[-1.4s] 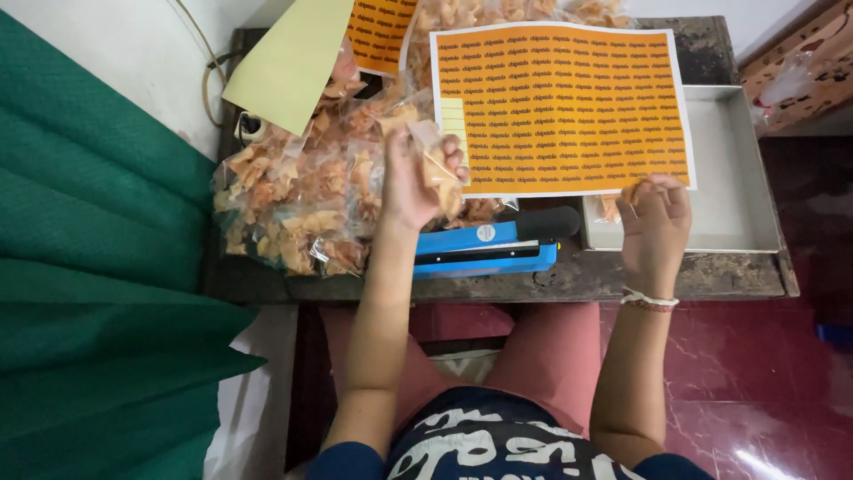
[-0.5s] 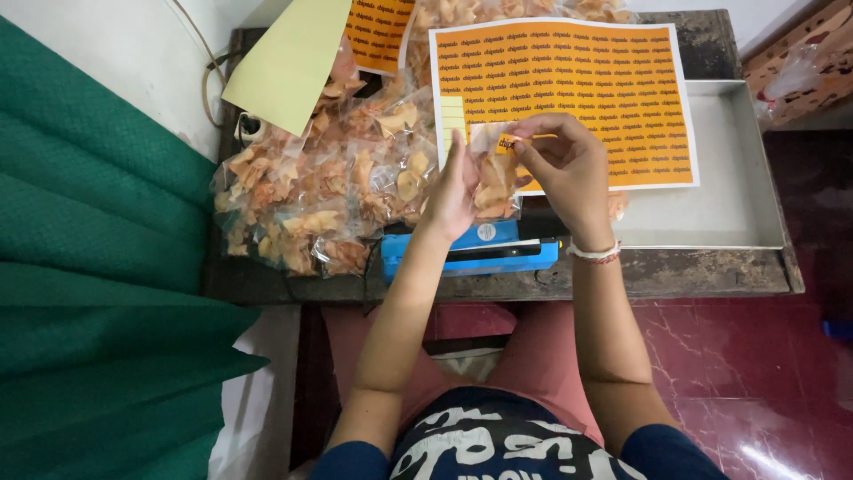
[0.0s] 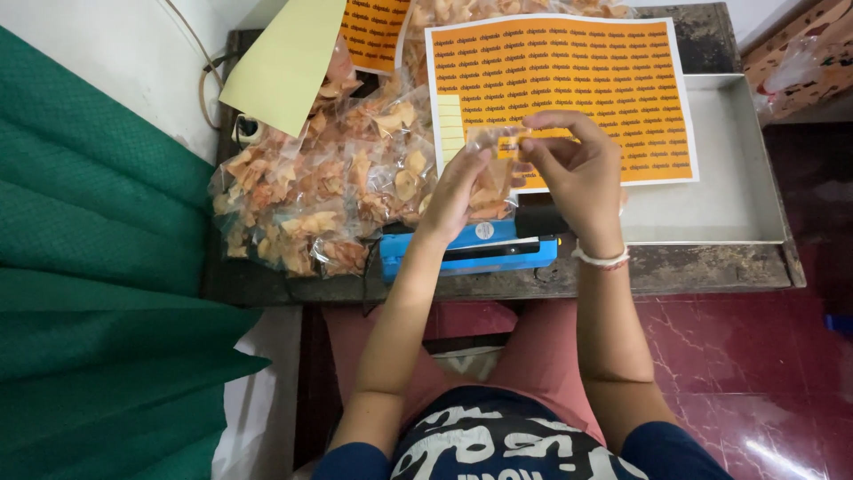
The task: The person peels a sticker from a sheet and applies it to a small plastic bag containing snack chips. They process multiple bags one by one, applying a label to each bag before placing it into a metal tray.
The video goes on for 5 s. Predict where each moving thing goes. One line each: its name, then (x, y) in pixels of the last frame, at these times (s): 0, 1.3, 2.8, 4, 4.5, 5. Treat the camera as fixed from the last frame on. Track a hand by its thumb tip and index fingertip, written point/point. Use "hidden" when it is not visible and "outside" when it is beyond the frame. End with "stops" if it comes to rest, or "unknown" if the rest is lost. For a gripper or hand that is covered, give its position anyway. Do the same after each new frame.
small clear bag of chips: (490, 176) (493, 176) (492, 175) (502, 175) (505, 178) (510, 182)
left hand: (492, 136)/(503, 134) (479, 159)/(497, 145) (486, 156)/(504, 141) (500, 144)/(520, 141) (495, 153)/(514, 137) (498, 169)/(515, 153)
right hand: (518, 142)/(519, 123) (509, 150)/(518, 130) (504, 151)/(518, 131) (531, 141)/(526, 126) (537, 161)/(524, 138) (514, 161)/(533, 110)

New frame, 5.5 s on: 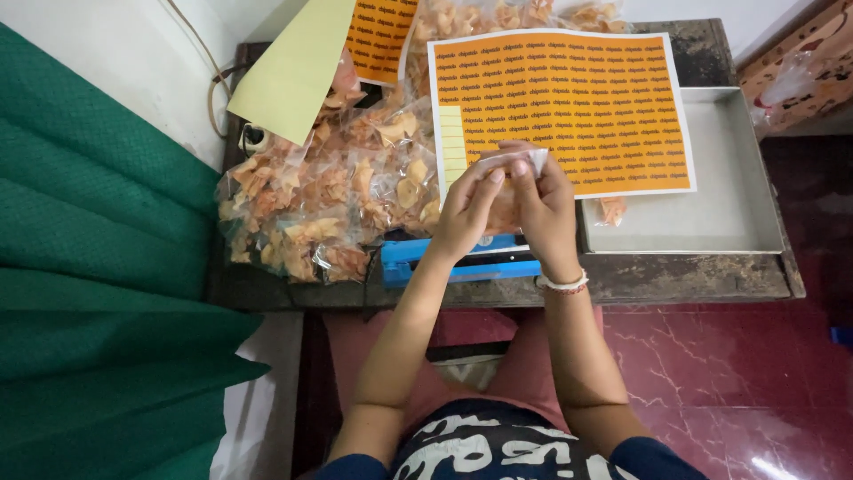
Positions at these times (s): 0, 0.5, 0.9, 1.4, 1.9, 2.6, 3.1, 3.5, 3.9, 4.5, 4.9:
small clear bag of chips: (507, 195) (504, 195) (504, 193) (506, 193) (505, 195) (505, 194) (500, 182) (513, 172) (660, 164) (632, 206) (623, 216)
small orange label sticker: (507, 172) (504, 175) (507, 171) (505, 172) (506, 173) (506, 174) (501, 164) (512, 152) (673, 149) (639, 191) (624, 199)
left hand: (501, 173)/(523, 156) (482, 155)/(521, 144) (505, 163)/(522, 149) (489, 158)/(521, 145) (482, 155)/(520, 141) (470, 151)/(523, 162) (464, 149)/(513, 140) (479, 152)/(514, 130) (431, 102)/(443, 93) (459, 110)/(441, 94) (435, 109)/(419, 86)
right hand: (519, 157)/(504, 145) (534, 144)/(502, 147) (519, 149)/(497, 146) (533, 148)/(505, 147) (534, 146)/(504, 146) (551, 155)/(515, 154) (516, 176)/(536, 138) (518, 178)/(531, 152) (670, 172)/(686, 160) (639, 210)/(650, 196) (643, 199)/(658, 179)

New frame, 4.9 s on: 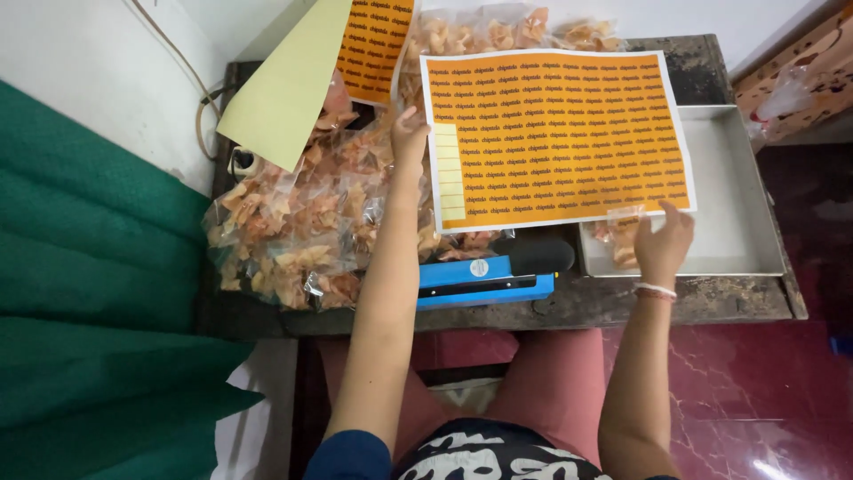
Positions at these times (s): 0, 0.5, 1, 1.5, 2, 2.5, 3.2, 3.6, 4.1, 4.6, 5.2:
small orange label sticker: (444, 117) (453, 111) (458, 110) (458, 109) (459, 110) (463, 102) (476, 104) (483, 102) (507, 103) (506, 107) (502, 123)
left hand: (431, 132)/(414, 109) (447, 121)/(436, 103) (454, 118)/(445, 99) (457, 118)/(447, 101) (457, 118)/(447, 99) (448, 119)/(439, 101) (442, 123)/(429, 102) (441, 124)/(428, 102) (420, 111)/(414, 93) (324, 185)/(312, 172) (338, 267)/(301, 224)
right hand: (645, 221)/(660, 202) (472, 117)/(466, 110) (457, 114)/(456, 106) (453, 109)/(456, 108) (455, 108)/(455, 111) (466, 101)/(470, 107) (483, 98)/(487, 101) (491, 102)/(501, 94) (511, 104)/(524, 96) (505, 103)/(510, 103) (509, 120)/(505, 120)

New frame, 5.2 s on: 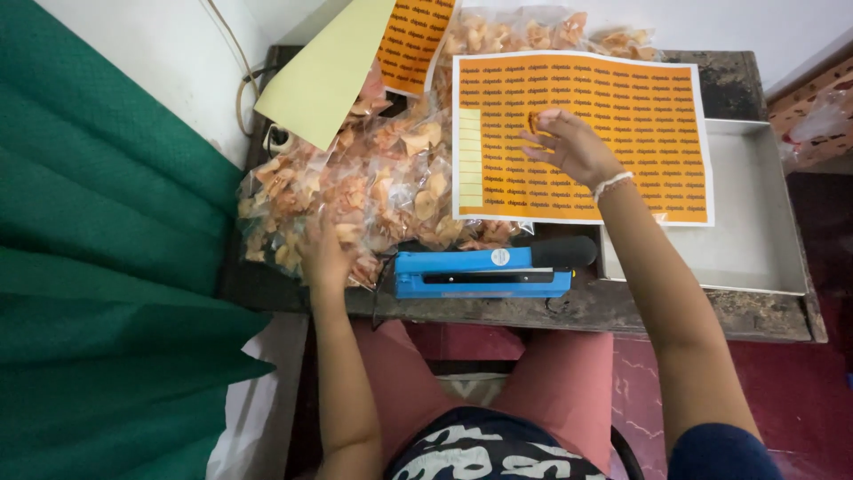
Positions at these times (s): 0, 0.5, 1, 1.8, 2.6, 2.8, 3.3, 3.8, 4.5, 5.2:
small orange label sticker: (534, 123) (593, 143) (569, 155) (633, 230) (637, 170) (606, 119) (586, 97) (574, 110) (591, 92) (606, 133)
small clear bag of chips: (328, 244) (328, 244) (334, 236) (333, 235) (431, 161) (496, 163) (538, 191) (520, 176) (538, 156) (526, 210)
left hand: (358, 253)/(327, 207) (343, 249)/(330, 224) (354, 247)/(332, 222) (337, 245)/(327, 221) (399, 178)/(432, 171) (463, 213)/(495, 192) (527, 211)/(534, 177) (505, 157)/(517, 150) (515, 143)/(528, 125) (513, 180)/(523, 169)
right hand: (542, 120)/(538, 120) (601, 146)/(600, 145) (589, 163)/(580, 155) (654, 244)/(654, 235) (627, 206)/(631, 190) (567, 189)/(576, 155) (566, 153)/(567, 163) (550, 152)/(551, 164) (559, 138)/(566, 145) (549, 180)/(562, 167)

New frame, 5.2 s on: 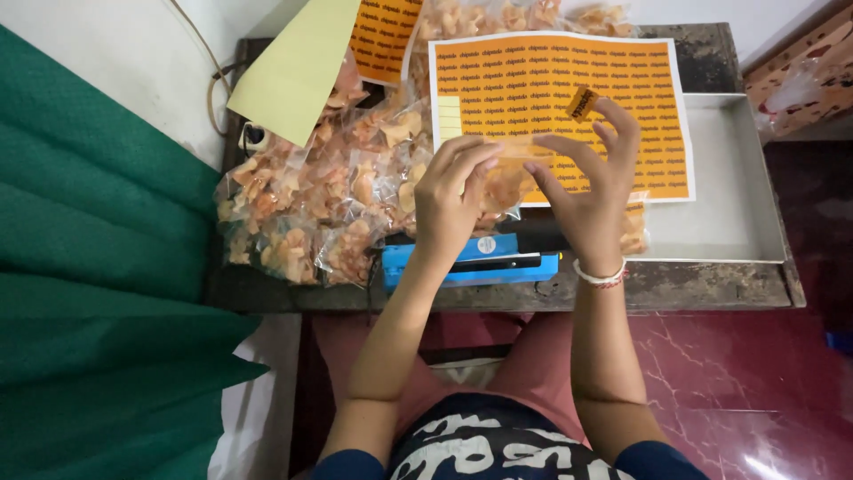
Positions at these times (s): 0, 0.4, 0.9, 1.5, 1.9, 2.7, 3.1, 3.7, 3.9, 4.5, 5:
small orange label sticker: (582, 103) (568, 107) (568, 133) (550, 126) (550, 126) (513, 146) (499, 153) (502, 158) (504, 156) (498, 160) (493, 159)
left hand: (492, 156)/(501, 145) (494, 152)/(502, 145) (539, 172)/(514, 156) (480, 152)/(494, 143) (489, 157)/(493, 138) (482, 153)/(490, 141) (479, 160)/(484, 141) stops
right hand: (528, 155)/(540, 140) (522, 157)/(537, 161) (525, 149)/(538, 161) (520, 141)/(525, 139) (519, 138)/(526, 144) (517, 137)/(508, 131) (505, 141)/(483, 135) (502, 149)/(488, 99) (503, 150)/(486, 100) (509, 156)/(480, 101) (493, 159)/(474, 97)

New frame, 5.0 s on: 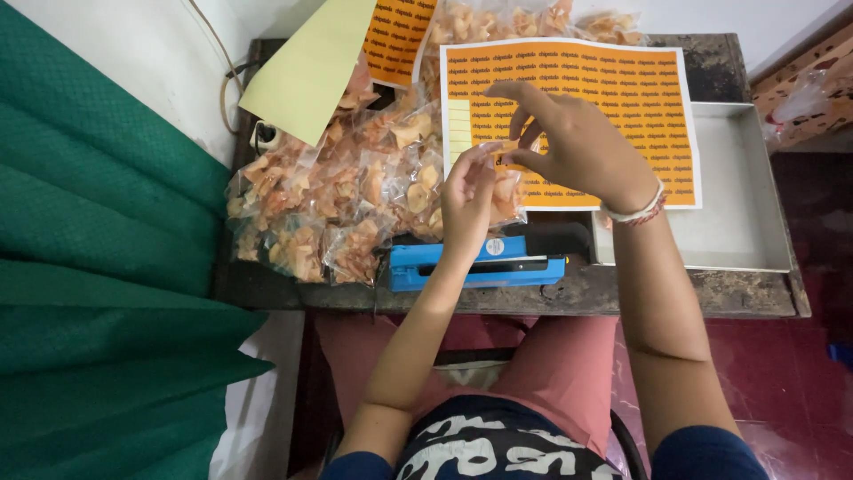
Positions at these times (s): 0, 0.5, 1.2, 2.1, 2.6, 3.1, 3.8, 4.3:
left hand: (496, 164)/(499, 146) (495, 166)/(499, 150) (499, 166)/(497, 148) (493, 166)/(500, 152) (503, 164)/(507, 148) (500, 162)/(508, 147) (515, 168)/(506, 146) (501, 160)/(502, 143)
right hand: (507, 160)/(491, 98) (506, 158)/(488, 95) (500, 161)/(490, 96) (540, 142)/(535, 110) (507, 160)/(522, 144) (525, 150)/(514, 169) (533, 154)/(510, 169) (533, 156)/(514, 162)

